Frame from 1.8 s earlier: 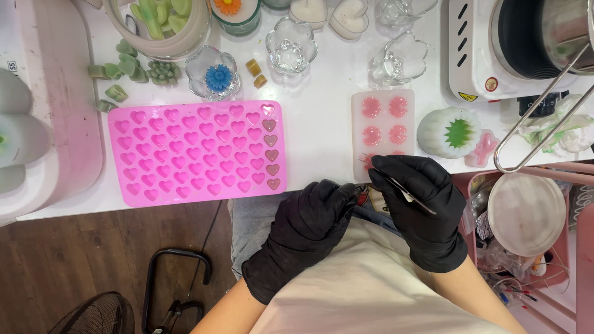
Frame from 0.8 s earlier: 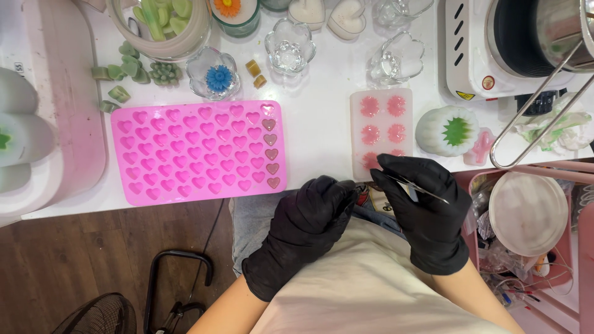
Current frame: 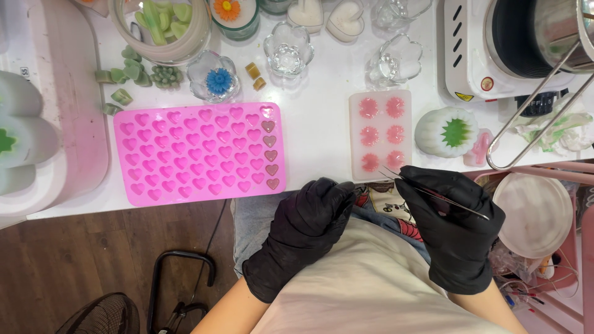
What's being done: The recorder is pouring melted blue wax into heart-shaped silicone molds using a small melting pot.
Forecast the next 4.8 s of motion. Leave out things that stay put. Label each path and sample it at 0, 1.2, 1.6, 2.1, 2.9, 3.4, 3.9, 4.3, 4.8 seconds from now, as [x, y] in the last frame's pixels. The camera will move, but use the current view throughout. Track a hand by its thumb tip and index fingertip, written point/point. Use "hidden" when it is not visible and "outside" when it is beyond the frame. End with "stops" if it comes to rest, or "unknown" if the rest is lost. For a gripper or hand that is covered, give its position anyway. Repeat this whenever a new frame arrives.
metal tweezers: [434, 194] [432, 195] [426, 195] [426, 198] [425, 201] [437, 201] [415, 193] [403, 183] [401, 187]
left hand: [346, 207]/[347, 185] [341, 208]/[349, 184] [342, 208]/[349, 185] [341, 208]/[348, 184] [345, 197]/[372, 165] [338, 192]/[354, 160] [332, 195]/[348, 161] [326, 197]/[344, 165] [325, 196]/[343, 166]
right hand: [402, 187]/[412, 170] [404, 187]/[416, 173] [401, 184]/[412, 171] [395, 186]/[411, 181] [397, 190]/[409, 179] [406, 191]/[419, 182] [389, 189]/[400, 181] [380, 178]/[387, 168] [380, 184]/[387, 173]

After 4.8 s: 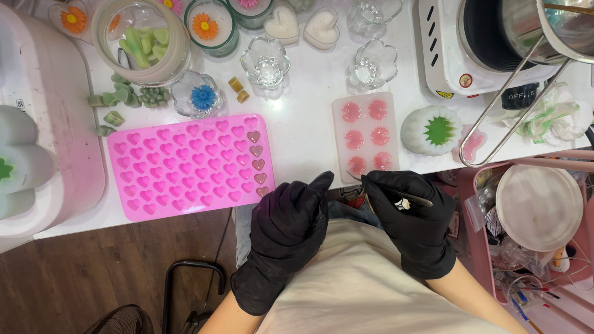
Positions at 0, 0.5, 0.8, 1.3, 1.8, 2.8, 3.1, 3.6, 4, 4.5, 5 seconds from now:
metal tweezers: [390, 188] [411, 194] [402, 219] [397, 169] [394, 161] [399, 159] [404, 159] [401, 155] [401, 156] [405, 153] [431, 180]
left hand: [316, 202]/[328, 172] [326, 205]/[335, 174] [343, 206]/[352, 169] [343, 208]/[340, 199] [337, 213]/[336, 202] [342, 209]/[342, 194] [338, 211]/[339, 192] [337, 211]/[337, 192] [338, 212]/[337, 194] [337, 210]/[338, 195] [343, 216]/[347, 199]
right hand: [370, 187]/[375, 176] [384, 189]/[393, 179] [379, 210]/[383, 195] [382, 165]/[394, 144] [380, 155]/[391, 135] [384, 155]/[394, 132] [391, 156]/[402, 134] [389, 151]/[399, 128] [387, 153]/[397, 132] [392, 153]/[404, 127] [409, 172]/[423, 151]

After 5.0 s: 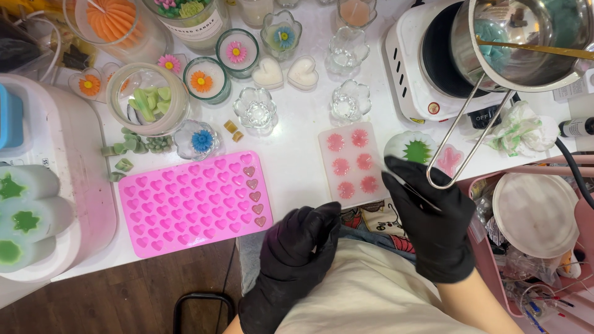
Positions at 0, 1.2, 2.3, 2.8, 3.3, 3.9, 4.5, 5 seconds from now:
metal tweezers: [408, 186] [416, 207] [416, 255] [431, 215] [421, 202] stops
left hand: [333, 226]/[332, 210] [359, 250]/[362, 233] [362, 251]/[371, 223] [342, 240]/[344, 228] stops
right hand: [388, 181]/[397, 160] [401, 203]/[406, 188] [394, 244]/[394, 229] [410, 205]/[414, 193] [407, 197]/[412, 188] [406, 196]/[410, 184] stops

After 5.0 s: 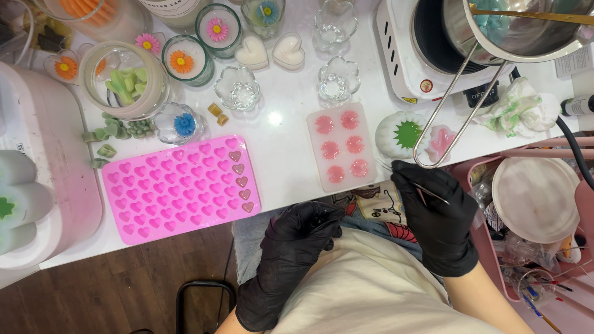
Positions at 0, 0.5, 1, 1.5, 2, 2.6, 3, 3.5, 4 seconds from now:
metal tweezers: [413, 183] [412, 180] [414, 181] [412, 179] [413, 179] [410, 178] [454, 191] [474, 188] [484, 186]
left hand: [334, 226]/[337, 213] [335, 225]/[340, 214] [334, 224]/[338, 213] [335, 225]/[338, 213] [333, 225]/[337, 211] [333, 224]/[336, 215] [333, 224]/[337, 215] [401, 186]/[424, 141] [389, 169]/[391, 148]
right hand: [398, 178]/[402, 166] [399, 173]/[404, 165] [397, 179]/[405, 166] [396, 177]/[400, 162] [396, 174]/[402, 162] [395, 175]/[401, 163] [423, 184]/[438, 173] [451, 175]/[462, 158] [456, 172]/[474, 157]

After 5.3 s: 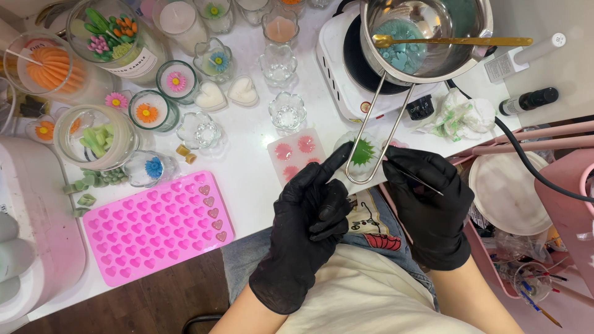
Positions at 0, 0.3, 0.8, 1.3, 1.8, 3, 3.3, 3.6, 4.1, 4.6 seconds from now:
metal tweezers: [408, 173] [403, 177] [405, 174] [427, 186] [435, 184] [422, 157] [430, 156] [386, 187] [348, 186] [387, 185]
left hand: [313, 166]/[350, 147] [328, 172]/[356, 161] [328, 175]/[349, 156] [321, 168]/[347, 174] [348, 176]/[358, 168] [333, 169]/[341, 160] [300, 194]/[311, 176] [264, 227]/[277, 213] [257, 235]/[270, 222] [257, 237]/[267, 224]
right hand: [388, 168]/[396, 155] [383, 175]/[392, 159] [391, 171]/[397, 157] [403, 182]/[409, 170] [415, 179]/[419, 172] [405, 153]/[410, 138] [412, 153]/[417, 137] [365, 190]/[369, 172] [332, 186]/[332, 173] [364, 187]/[373, 171]

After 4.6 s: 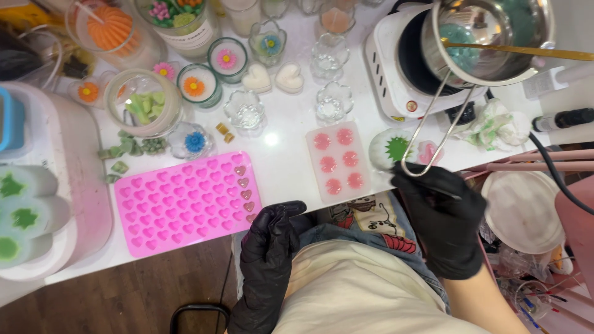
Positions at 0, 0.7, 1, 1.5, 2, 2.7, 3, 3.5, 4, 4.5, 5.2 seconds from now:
metal tweezers: [422, 185] [451, 174] [447, 179] [443, 175] [453, 167] [459, 177] [478, 172] [523, 157] [499, 92] [533, 86] [533, 86]
long gold stirring spoon: [515, 50] [515, 50] [515, 50] [515, 50] [515, 50] [515, 50] [515, 50] [515, 50] [515, 50] [508, 41] [536, 14]
steel melting pot with wire handle: [489, 37] [489, 37] [489, 37] [489, 37] [489, 37] [489, 37] [489, 37] [489, 37] [489, 37] [475, 25] [479, 28]
left hand: [281, 223]/[291, 211] [287, 220]/[297, 210] [287, 219]/[300, 208] [289, 219]/[301, 207] [294, 221]/[305, 207] [298, 217]/[307, 207] [303, 219]/[312, 211] [306, 208]/[318, 201] [422, 128]/[442, 130] [420, 128]/[431, 133] [426, 132]/[436, 135]
right hand: [398, 185]/[411, 169] [434, 172]/[444, 158] [430, 178]/[440, 161] [429, 171]/[436, 154] [430, 166]/[437, 148] [439, 180]/[445, 162] [465, 177]/[472, 162] [506, 158]/[522, 149] [504, 109]/[509, 87] [556, 71]/[566, 43] outside/[554, 15]

